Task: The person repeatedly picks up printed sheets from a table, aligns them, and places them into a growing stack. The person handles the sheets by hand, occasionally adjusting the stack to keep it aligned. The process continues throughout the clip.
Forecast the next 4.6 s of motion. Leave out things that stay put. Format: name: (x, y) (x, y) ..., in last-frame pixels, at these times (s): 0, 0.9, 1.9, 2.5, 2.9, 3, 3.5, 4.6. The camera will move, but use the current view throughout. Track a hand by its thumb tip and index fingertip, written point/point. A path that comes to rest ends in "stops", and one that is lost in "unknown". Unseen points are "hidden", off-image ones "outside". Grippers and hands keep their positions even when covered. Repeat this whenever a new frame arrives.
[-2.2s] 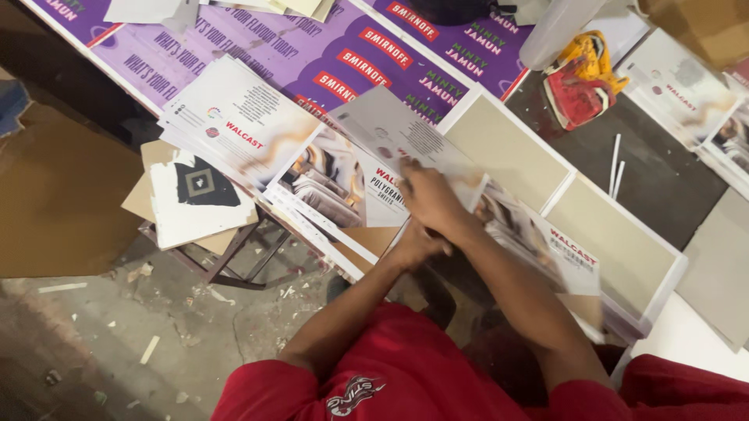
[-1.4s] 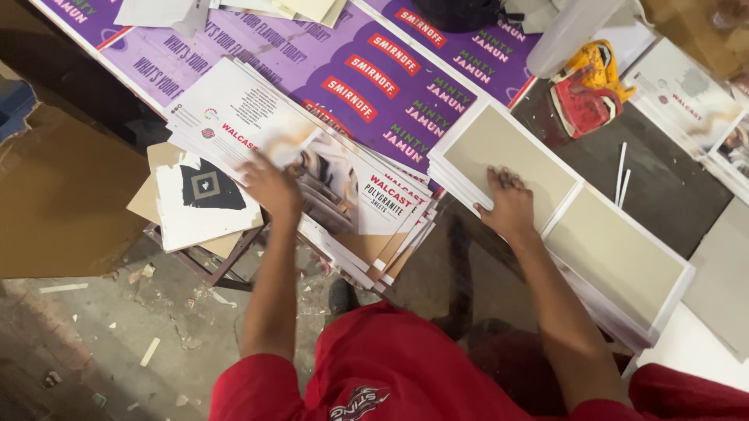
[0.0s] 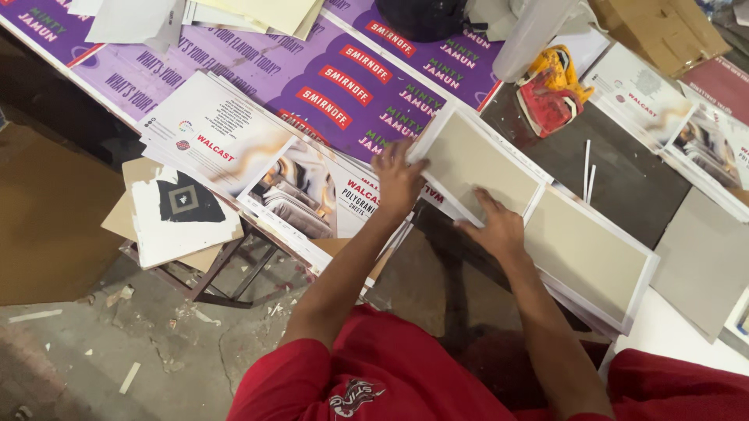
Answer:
Walcast printed cover sheet: (532, 210) (592, 150) (430, 164) (291, 122) (296, 112) stops
Walcast printed cover sheet: hidden (572, 193) (572, 193) (572, 193) (572, 193) (572, 193) (584, 201) (585, 205)
left hand: (423, 173)/(421, 153) (510, 179)/(514, 169) (385, 184)/(400, 180) (257, 149)/(223, 141) (390, 152)/(380, 135) (429, 157)/(420, 146) (451, 151)/(442, 143) (554, 179)/(549, 159)
right hand: (458, 222)/(478, 185) (724, 65)/(729, 41) (471, 214)/(474, 203) (491, 222)/(503, 205) (507, 209)/(525, 188) (514, 204)/(530, 189) (590, 216)/(635, 207) (649, 259)/(679, 287)

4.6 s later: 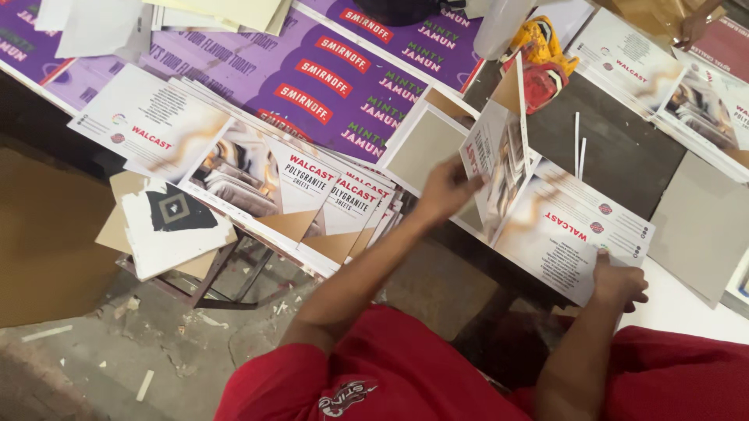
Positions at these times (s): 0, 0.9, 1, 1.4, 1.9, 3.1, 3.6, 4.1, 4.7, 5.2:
Walcast printed cover sheet: (517, 205) (476, 190) (468, 150) (362, 155) (237, 161) (233, 163) (233, 163) hidden hidden hidden
Walcast printed cover sheet: (433, 152) (433, 152) (433, 152) (433, 152) (433, 152) (439, 169) (287, 127) (251, 161) stops
left hand: (484, 181)/(480, 161) (412, 147)/(418, 123) (345, 151)/(337, 126) (283, 203)/(284, 182) (161, 138)/(136, 139) (454, 242)/(456, 212) (290, 161)/(288, 162) (310, 166)/(283, 151) (407, 164)/(394, 157) (406, 137)/(406, 143)
right hand: (598, 249)/(629, 275) (606, 150)/(596, 108) (609, 145)/(595, 107) (461, 186)/(457, 172) (370, 245)/(374, 229) (479, 97)/(479, 89) (414, 99)/(426, 56) (453, 195)/(464, 161) (444, 212)/(458, 177) (453, 203)/(472, 176)

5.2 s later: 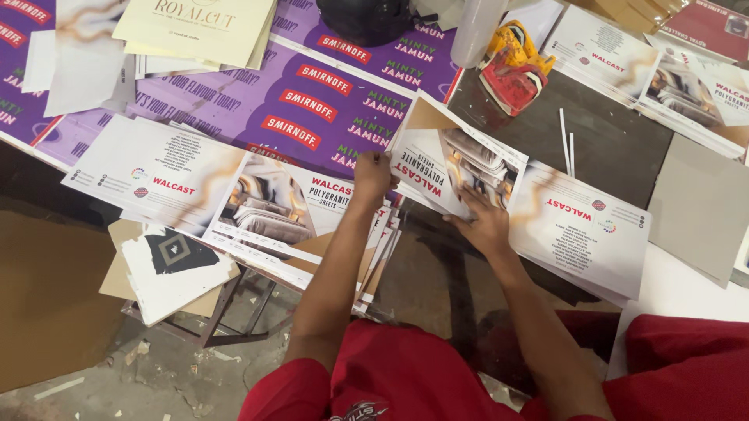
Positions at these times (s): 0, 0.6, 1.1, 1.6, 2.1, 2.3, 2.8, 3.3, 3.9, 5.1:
Walcast printed cover sheet: (515, 201) (521, 201) (468, 205) (366, 150) (243, 191) (244, 196) (244, 197) (244, 197) (244, 197) hidden
Walcast printed cover sheet: hidden (517, 182) (517, 182) (517, 182) (517, 182) (517, 182) (513, 192) (537, 185) (528, 143) (220, 175)
left hand: (387, 154)/(388, 160) (383, 174)/(382, 156) (422, 187)/(430, 182) (310, 157)/(320, 146) (234, 211)/(201, 211) (258, 213)/(219, 210) (396, 148)/(387, 143) (466, 122)/(467, 115) (445, 208)/(447, 194) (165, 184)/(153, 181)
right hand: (443, 217)/(459, 187) (473, 206)/(481, 184) (446, 223)/(441, 212) (410, 242)/(404, 229) (464, 212)/(485, 180) (467, 209)/(481, 190) (467, 208)/(478, 194) (543, 196)/(549, 185) (666, 87)/(658, 78) (416, 233)/(421, 221)

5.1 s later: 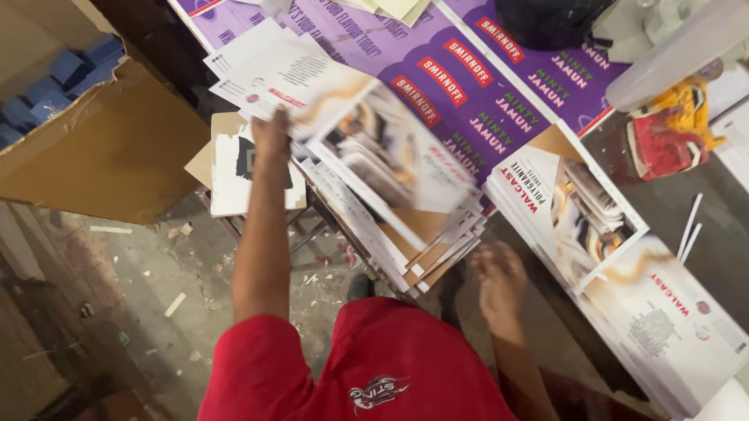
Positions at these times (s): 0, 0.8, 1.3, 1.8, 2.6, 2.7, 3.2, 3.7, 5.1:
Walcast printed cover sheet: (339, 117) (328, 136) (328, 136) (328, 136) (328, 136) (328, 136) (328, 136) (328, 136) hidden
Walcast printed cover sheet: (609, 260) (609, 260) (600, 273) (615, 268) (593, 253) (595, 254) (629, 245) (358, 68) (355, 141)
Walcast printed cover sheet: hidden hidden hidden hidden hidden hidden (567, 267) (595, 251) (734, 267)
left hand: (288, 104)/(278, 96) (459, 165)/(459, 159) (476, 189)/(463, 184) (493, 162)/(497, 160) (484, 168)/(481, 153) (491, 165)/(492, 148) (547, 176)/(548, 171) (408, 201)/(396, 186) (549, 238)/(557, 207)
right hand: (491, 252)/(500, 243) (531, 244)/(560, 224) (526, 274)/(535, 250) (546, 252)/(556, 245) (647, 317)/(713, 363) (646, 317)/(712, 362) (674, 317)/(731, 357) (616, 284)/(668, 303) outside

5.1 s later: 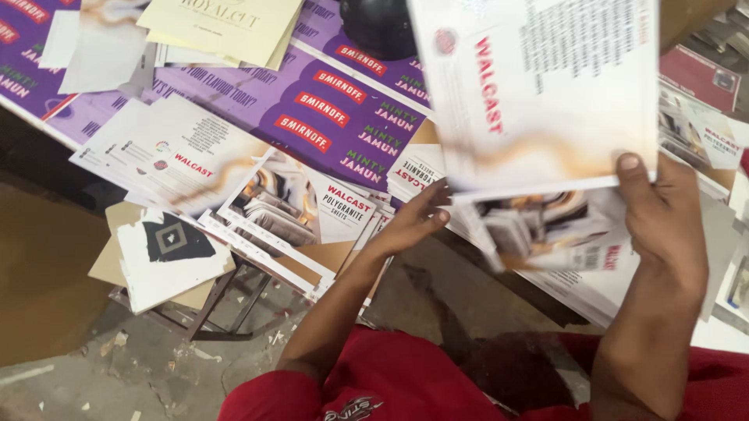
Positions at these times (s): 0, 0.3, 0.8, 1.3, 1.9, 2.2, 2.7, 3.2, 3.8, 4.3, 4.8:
Walcast printed cover sheet: (538, 181) (427, 194) (255, 188) stops
Walcast printed cover sheet: (550, 275) (550, 275) (550, 275) (518, 209) (518, 210) (514, 212) (513, 213) (515, 211) (553, 211) (523, 190) (498, 190)
left hand: (444, 211)/(443, 183) (362, 211)/(380, 195) (237, 196)/(214, 200) (394, 176)/(386, 167) (395, 176)/(386, 170) (395, 177)/(386, 174) (405, 156)/(390, 159) (462, 168)/(465, 161) (457, 171)/(460, 163) (369, 242)/(369, 230) (385, 225)/(372, 183)
right hand: (621, 153)/(603, 149) (480, 141)/(466, 136) (436, 209)/(460, 169) (590, 261)/(639, 297) (590, 271)/(636, 303) (591, 271)/(628, 297) (587, 266)/(628, 300) (601, 268)/(651, 301) (473, 230)/(500, 217) (543, 224)/(532, 207) (558, 194)/(565, 152)

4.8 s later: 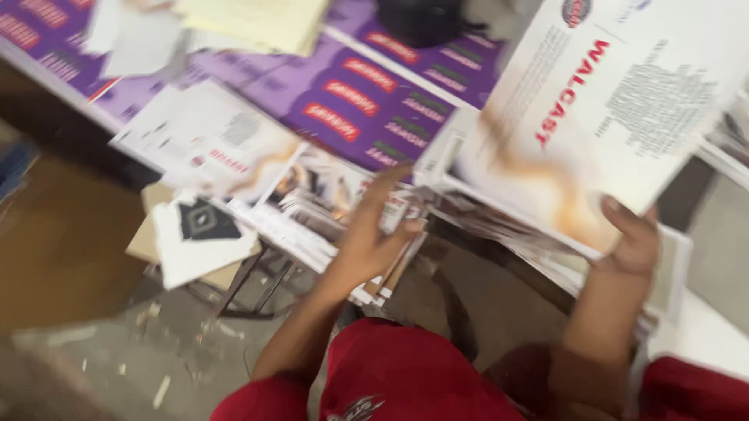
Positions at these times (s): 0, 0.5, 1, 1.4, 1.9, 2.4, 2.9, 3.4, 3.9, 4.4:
Walcast printed cover sheet: (538, 193) (328, 176) (289, 176) (281, 184) (281, 184) (281, 184) hidden hidden hidden hidden
Walcast printed cover sheet: (573, 263) (573, 263) (579, 238) (578, 241) (540, 252) (435, 213) (276, 185) (284, 188) stops
left hand: (414, 223)/(403, 179) (310, 182)/(311, 188) (262, 204)/(229, 216) (410, 208)/(407, 189) (420, 135)/(425, 132) (273, 76)/(275, 91) (265, 143)/(231, 115) (379, 187)/(372, 178) (434, 172)/(415, 166) (471, 153)/(474, 155)
right hand: (602, 199)/(612, 154) (559, 161)/(576, 146) (605, 250)/(680, 258) (640, 268)/(704, 290) (704, 244)/(682, 265) (577, 238)/(570, 232) (394, 216)/(391, 217) (490, 240)/(520, 208) (493, 242)/(509, 224) (525, 243)/(552, 227)

